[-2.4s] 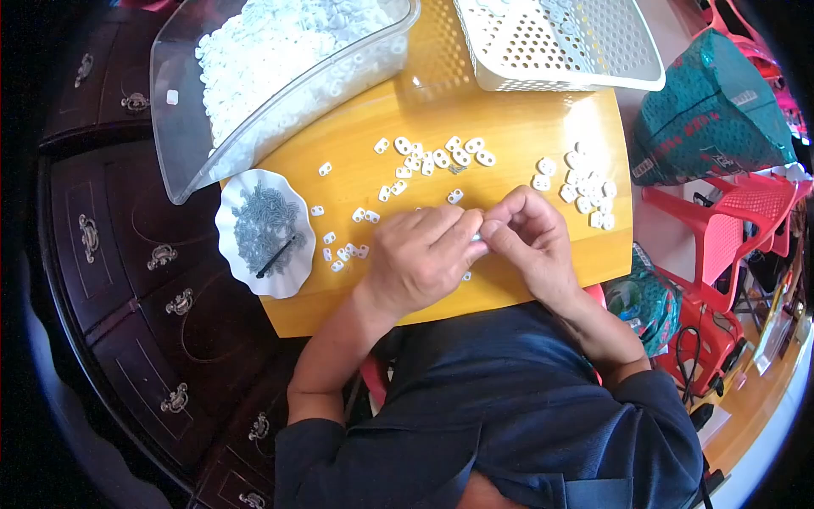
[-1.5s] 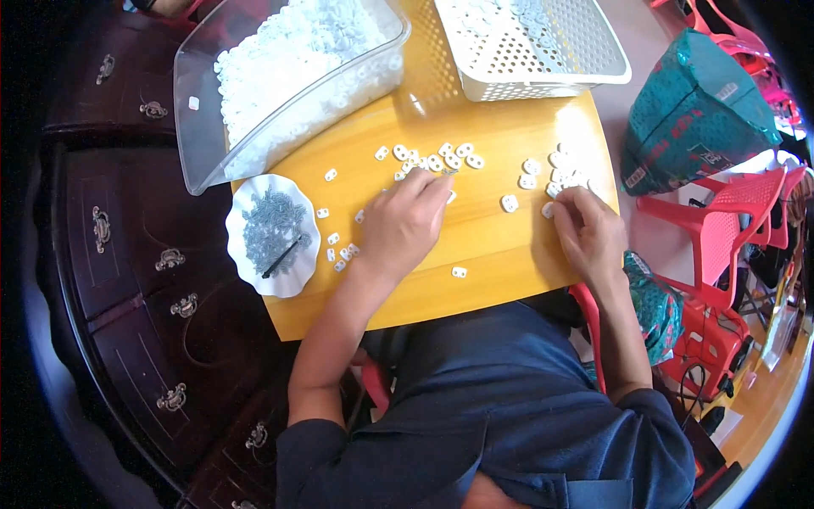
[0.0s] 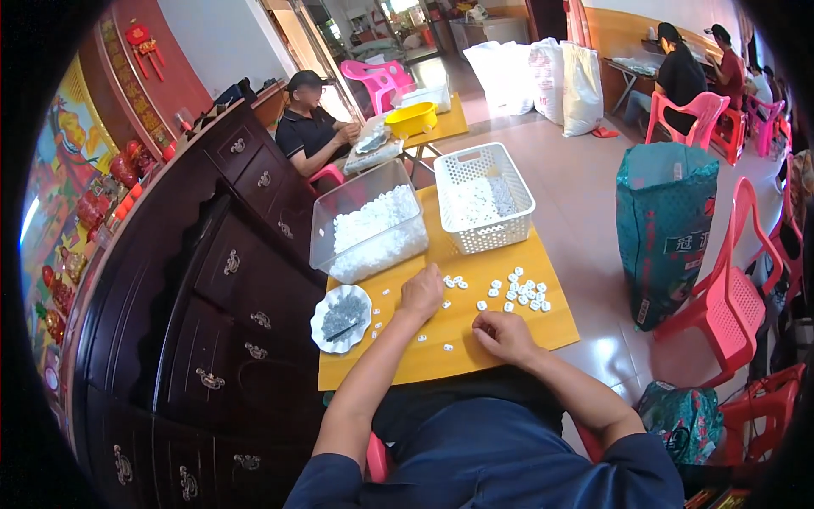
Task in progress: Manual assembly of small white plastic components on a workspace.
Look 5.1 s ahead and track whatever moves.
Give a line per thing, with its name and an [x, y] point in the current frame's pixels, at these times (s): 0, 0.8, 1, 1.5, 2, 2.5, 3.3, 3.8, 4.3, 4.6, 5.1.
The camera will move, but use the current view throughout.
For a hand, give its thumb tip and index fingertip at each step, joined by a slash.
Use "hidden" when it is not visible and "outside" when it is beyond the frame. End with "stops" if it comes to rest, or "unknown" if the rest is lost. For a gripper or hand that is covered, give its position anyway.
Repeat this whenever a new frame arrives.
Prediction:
left hand: [439, 275]/[435, 277] [468, 332]/[462, 331] [462, 335]/[456, 334] [452, 333]/[450, 329] [430, 321]/[433, 319] [434, 321]/[435, 321] [442, 328]/[443, 328] [445, 329]/[444, 330] stops
right hand: [476, 332]/[478, 329] [474, 322]/[476, 333] [471, 331]/[474, 341] [459, 322]/[463, 333] [452, 301]/[454, 294] [449, 301]/[456, 300] [458, 323]/[457, 320] [458, 324]/[459, 323] stops

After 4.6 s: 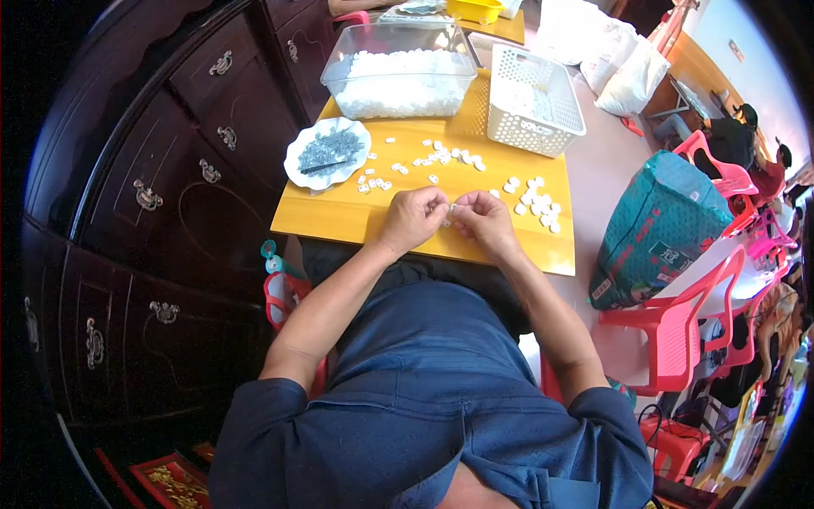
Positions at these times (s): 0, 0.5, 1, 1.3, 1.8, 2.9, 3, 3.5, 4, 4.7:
small white plastic insert: [453, 206] [453, 208] [451, 209] [451, 208] [488, 185] [483, 184] [480, 184] [486, 181] [468, 191] [465, 195]
white oval plastic shell: hidden hidden hidden hidden hidden hidden hidden [478, 213] [455, 188] [456, 191]
left hand: [446, 206]/[444, 206] [445, 207]/[443, 207] [444, 209]/[442, 209] [445, 207]/[444, 206] [451, 186]/[451, 176] [491, 222]/[491, 218] [492, 226]/[494, 221] [476, 217]/[481, 205] [453, 195]/[457, 180] [453, 197]/[458, 184]
right hand: [455, 208]/[457, 207] [454, 207]/[457, 207] [451, 210]/[455, 209] [453, 208]/[455, 206] [488, 186]/[491, 185] [487, 185]/[490, 182] [483, 187]/[486, 184] [492, 183]/[494, 180] [472, 193]/[473, 189] [469, 196]/[470, 193]

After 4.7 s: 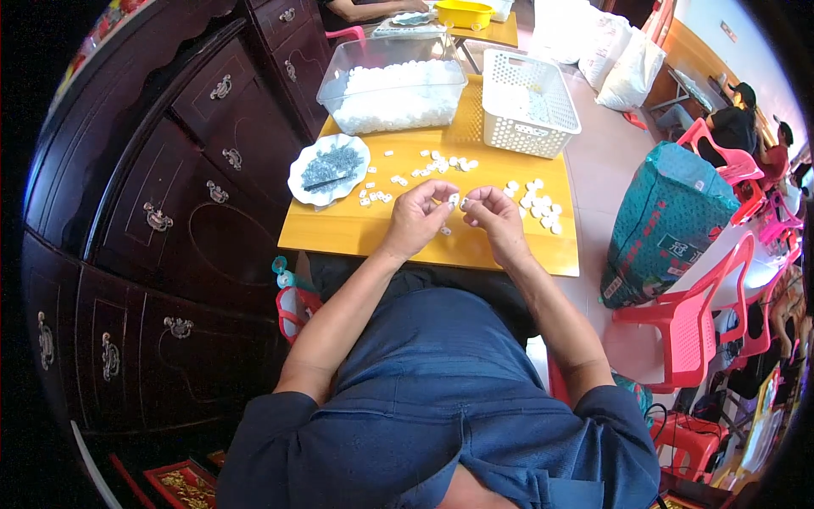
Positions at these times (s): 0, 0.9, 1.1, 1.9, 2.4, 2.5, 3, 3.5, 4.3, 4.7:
white oval plastic shell: [454, 199] [456, 205] [454, 207] [454, 209] hidden hidden hidden hidden [504, 197] [504, 197]
left hand: [452, 205]/[456, 192] [461, 220]/[461, 193] [457, 218]/[456, 194] [455, 216]/[456, 203] [421, 200]/[418, 184] [424, 194]/[421, 179] [451, 174]/[454, 167] [458, 174]/[454, 172] [416, 194]/[417, 194] [412, 190]/[414, 189]
right hand: [467, 203]/[469, 199] [462, 204]/[459, 209] [460, 205]/[457, 210] [462, 203]/[454, 215] [500, 193]/[501, 195] [503, 192]/[505, 194] [509, 191]/[513, 193] [503, 193]/[505, 193] [444, 228]/[452, 227] [453, 219]/[459, 217]

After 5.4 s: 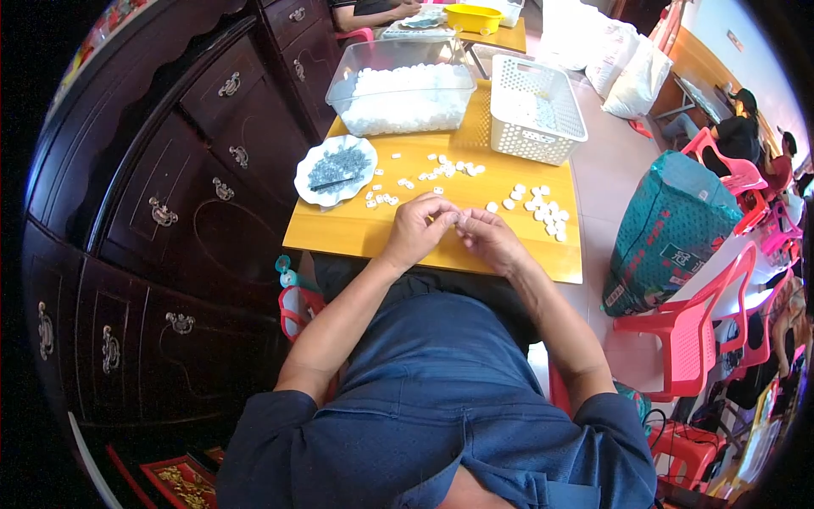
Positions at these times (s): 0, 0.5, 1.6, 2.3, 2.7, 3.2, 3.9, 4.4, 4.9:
small white plastic insert: [460, 219] [460, 221] [458, 219] [459, 220] [457, 222] [467, 209] [465, 209] [469, 203] [489, 193]
left hand: [454, 215]/[455, 215] [445, 210]/[444, 208] [450, 215]/[451, 213] [450, 216]/[451, 216] [452, 216]/[453, 215] [437, 165]/[437, 153] [442, 158]/[437, 157] [440, 159]/[433, 155] [492, 232]/[488, 229]
right hand: [460, 216]/[458, 224] [465, 211]/[463, 216] [465, 212]/[462, 217] [464, 213]/[462, 219] [464, 214]/[461, 218] [477, 202]/[472, 205] [475, 199]/[469, 205] [477, 197]/[472, 201] [497, 191]/[492, 192]

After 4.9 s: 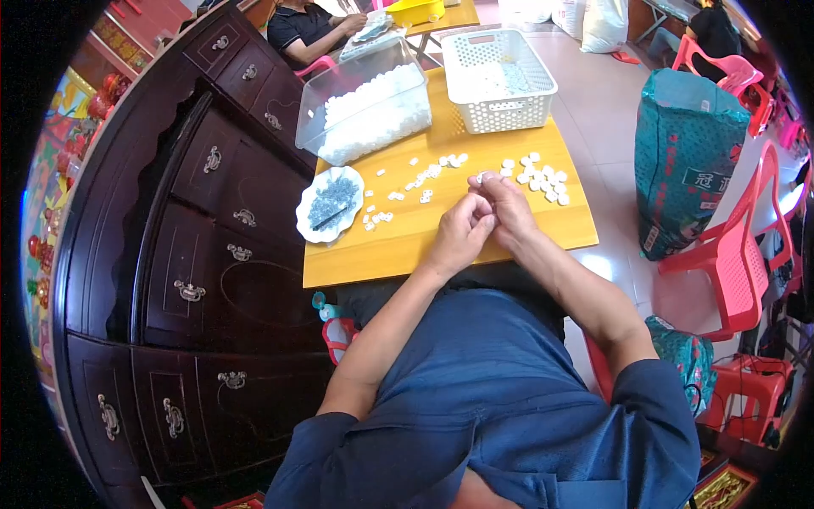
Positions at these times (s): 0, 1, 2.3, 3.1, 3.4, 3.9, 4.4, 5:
small white plastic insert: [480, 178] [467, 180] [463, 192] [456, 205] [456, 206] [456, 209] [455, 211] hidden
white oval plastic shell: hidden [484, 231] [441, 201] [443, 203] [446, 205] stops
left hand: [491, 217]/[486, 216] [484, 232]/[487, 222] [443, 208]/[443, 194] [445, 210]/[443, 193] [446, 212]/[445, 195] [446, 215]/[448, 198] stops
right hand: [485, 174]/[480, 177] [471, 177]/[468, 179] [468, 184]/[464, 188] [460, 195]/[457, 199] [459, 195]/[458, 200] [458, 196]/[458, 204] [456, 202]/[456, 204] [455, 205]/[455, 205]

